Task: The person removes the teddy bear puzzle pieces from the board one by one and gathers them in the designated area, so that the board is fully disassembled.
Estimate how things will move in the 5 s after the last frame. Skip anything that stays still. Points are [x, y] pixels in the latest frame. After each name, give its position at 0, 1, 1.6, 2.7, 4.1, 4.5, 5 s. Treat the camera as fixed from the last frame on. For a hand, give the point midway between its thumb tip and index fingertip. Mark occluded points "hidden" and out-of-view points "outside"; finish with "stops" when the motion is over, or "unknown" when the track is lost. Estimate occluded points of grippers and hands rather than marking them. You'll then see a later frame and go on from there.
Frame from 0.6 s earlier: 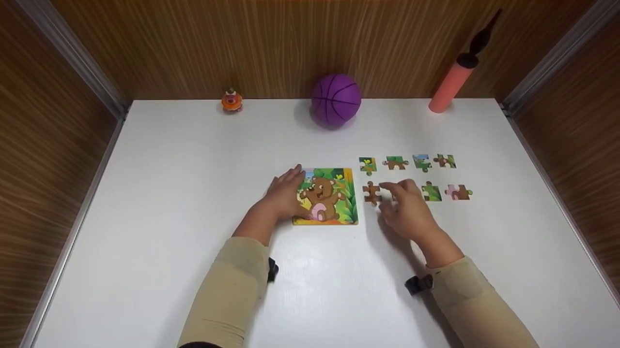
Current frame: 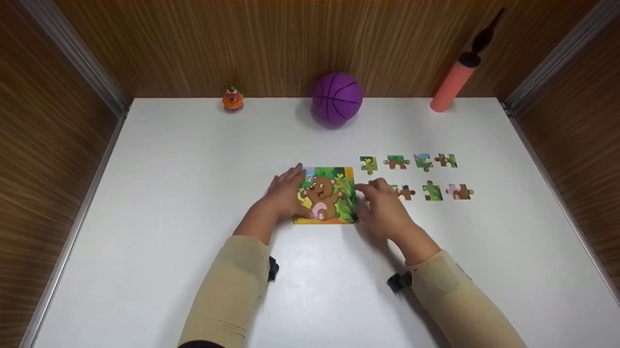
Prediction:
yellow-green corner puzzle piece with bear's foot: [305, 213] [306, 212] [307, 208] [309, 209] [334, 212] [346, 214] [365, 217]
right hand: [360, 195] [319, 208] [319, 208] [320, 209] [344, 212] [356, 215] [376, 218]

